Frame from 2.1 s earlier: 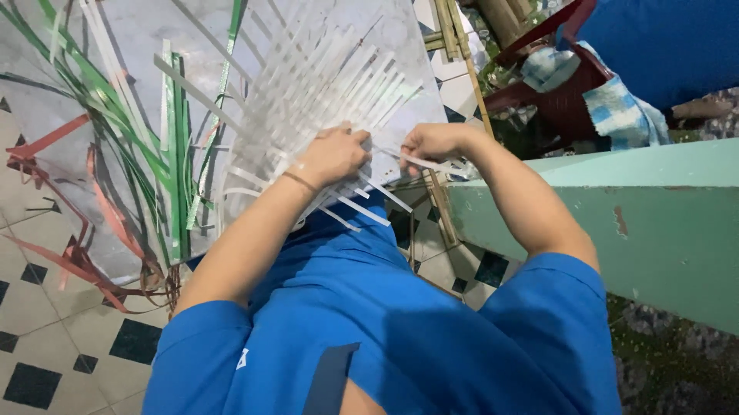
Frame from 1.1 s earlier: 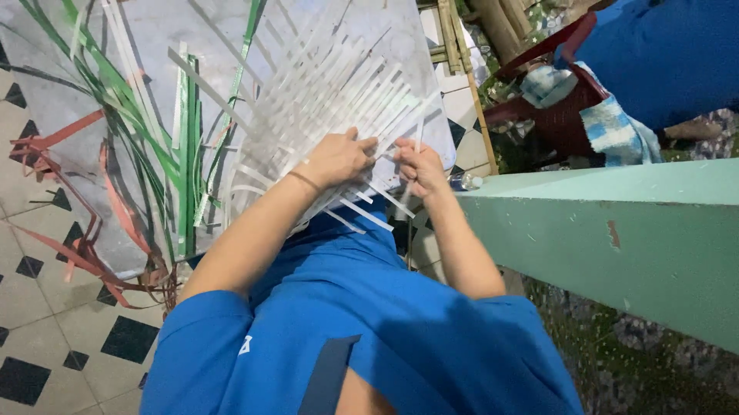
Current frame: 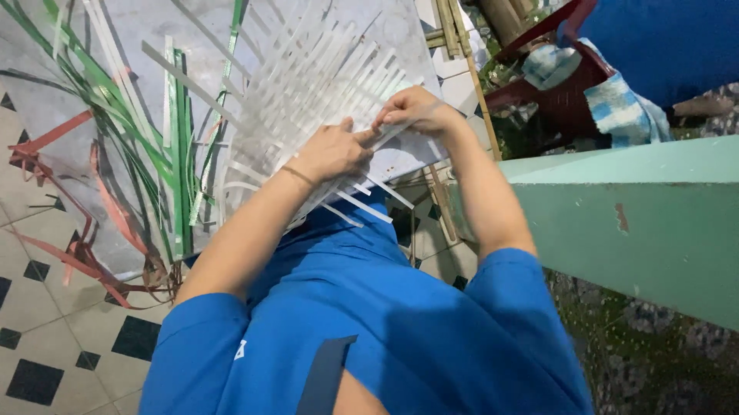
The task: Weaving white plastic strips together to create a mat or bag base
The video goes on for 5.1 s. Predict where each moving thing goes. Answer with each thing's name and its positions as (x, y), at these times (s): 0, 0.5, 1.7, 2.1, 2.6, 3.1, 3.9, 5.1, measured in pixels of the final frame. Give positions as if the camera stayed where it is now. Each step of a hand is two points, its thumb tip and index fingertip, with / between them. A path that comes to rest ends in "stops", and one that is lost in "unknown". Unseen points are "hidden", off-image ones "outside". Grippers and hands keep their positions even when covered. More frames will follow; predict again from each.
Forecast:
white plastic strip: (390, 130) (384, 116) (383, 142) (384, 141) (385, 141) (384, 142) (384, 144) (386, 136)
left hand: (362, 172)/(368, 153) (365, 171)/(366, 155) (365, 158)/(369, 142) (360, 152)/(364, 135) (360, 157)/(361, 138) (362, 157)/(362, 140) (364, 159)/(364, 148) (372, 142)/(367, 144)
right hand: (380, 123)/(376, 121) (391, 106)/(378, 108) (386, 157)/(389, 149) (387, 156)/(390, 151) (387, 157)/(389, 149) (387, 157)/(389, 148) (391, 161)/(386, 148) (393, 150)/(385, 127)

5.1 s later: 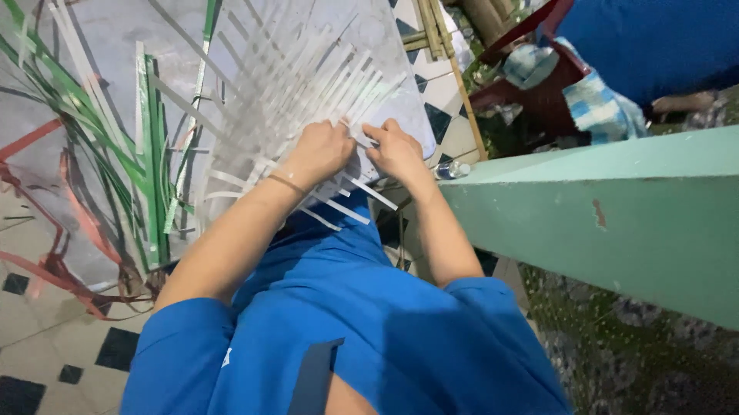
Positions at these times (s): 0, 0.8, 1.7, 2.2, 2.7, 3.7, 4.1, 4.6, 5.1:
white plastic strip: (363, 138) (362, 136) (361, 130) (363, 132) (431, 128) (383, 144) (408, 145) (399, 142) (413, 133)
left hand: (349, 144)/(344, 147) (343, 160)/(350, 141) (364, 171)/(357, 133) (358, 161)/(359, 134) (349, 157)/(357, 139) (347, 152)/(347, 131) (349, 147)/(354, 136) stops
right hand: (370, 152)/(362, 130) (369, 148)/(362, 130) (368, 147)/(361, 128) (370, 148)/(365, 127) (432, 122)/(427, 121) (378, 126)/(375, 121) (395, 122)/(404, 106) (390, 117)/(392, 107) (412, 98)/(408, 94)

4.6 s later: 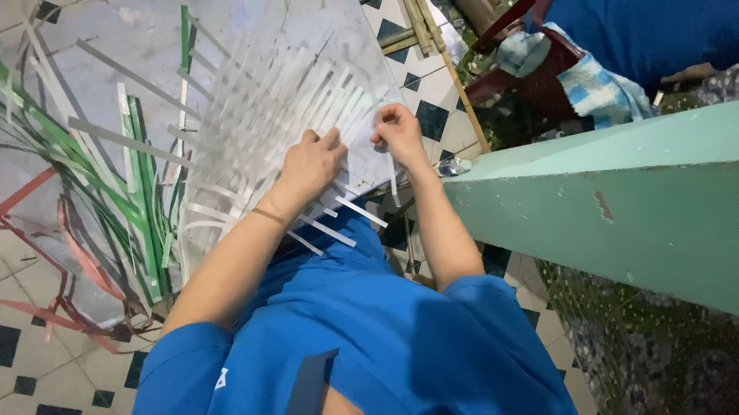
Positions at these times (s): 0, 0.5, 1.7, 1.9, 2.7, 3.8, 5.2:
white plastic strip: (388, 150) (402, 138) (368, 135) (365, 145) (373, 167) (385, 182) (372, 154)
right hand: (376, 126)/(376, 115) (397, 103)/(393, 98) (360, 137)/(359, 135) (359, 145)/(359, 140) (376, 170)/(378, 175) (379, 177)/(389, 180) (337, 136)/(336, 133)

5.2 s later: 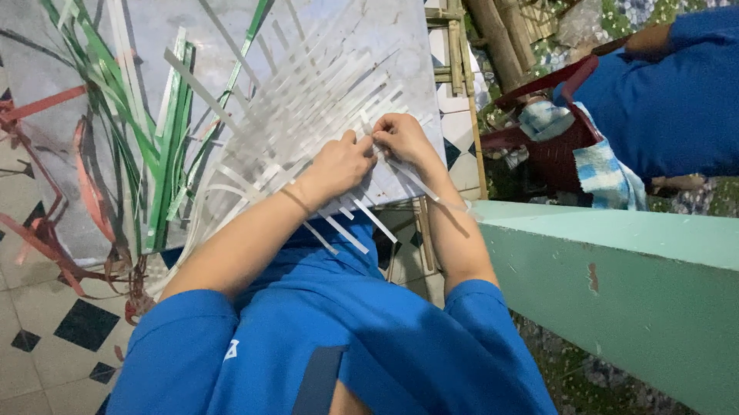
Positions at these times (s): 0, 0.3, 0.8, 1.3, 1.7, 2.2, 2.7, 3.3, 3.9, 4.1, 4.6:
white plastic strip: (402, 168) (402, 168) (405, 172) (411, 185) (412, 183) (406, 178) (408, 176) (402, 182) (403, 192) (400, 193) (400, 202)
right hand: (374, 142)/(374, 139) (376, 139)/(374, 135) (376, 135)/(374, 132) (389, 171)/(387, 157) (386, 161)/(385, 150) (369, 132)/(367, 127) (375, 134)/(375, 130) (382, 128)/(381, 126) (407, 110)/(403, 102) (398, 117)/(399, 108) (394, 103)/(392, 93)

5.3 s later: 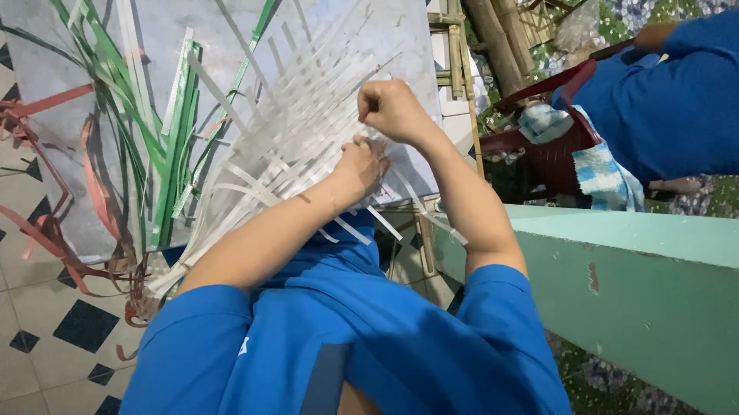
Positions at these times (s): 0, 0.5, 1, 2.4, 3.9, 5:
left hand: (384, 176)/(389, 157) (386, 159)/(384, 149) (379, 183)/(386, 160) (388, 163)/(376, 153) (367, 113)/(369, 106) (371, 117)/(374, 113)
right hand: (370, 116)/(365, 121) (360, 116)/(354, 122) (372, 95)/(371, 86) (384, 136)/(383, 126) (384, 133)/(383, 111) (384, 135)/(389, 116)

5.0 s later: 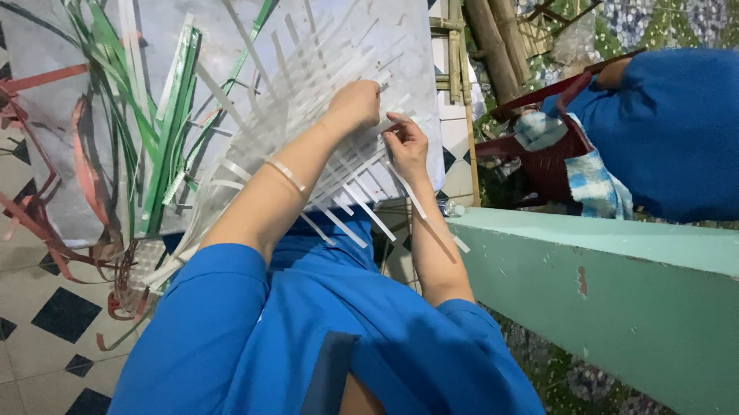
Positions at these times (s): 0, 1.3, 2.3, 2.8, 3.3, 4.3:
white plastic strip: (409, 189) (415, 172) (411, 172) stops
right hand: (383, 132)/(389, 112) (375, 141)/(373, 132) (376, 141)/(371, 124) (380, 141)/(377, 124) (370, 128)/(376, 129) (368, 131)/(371, 128)

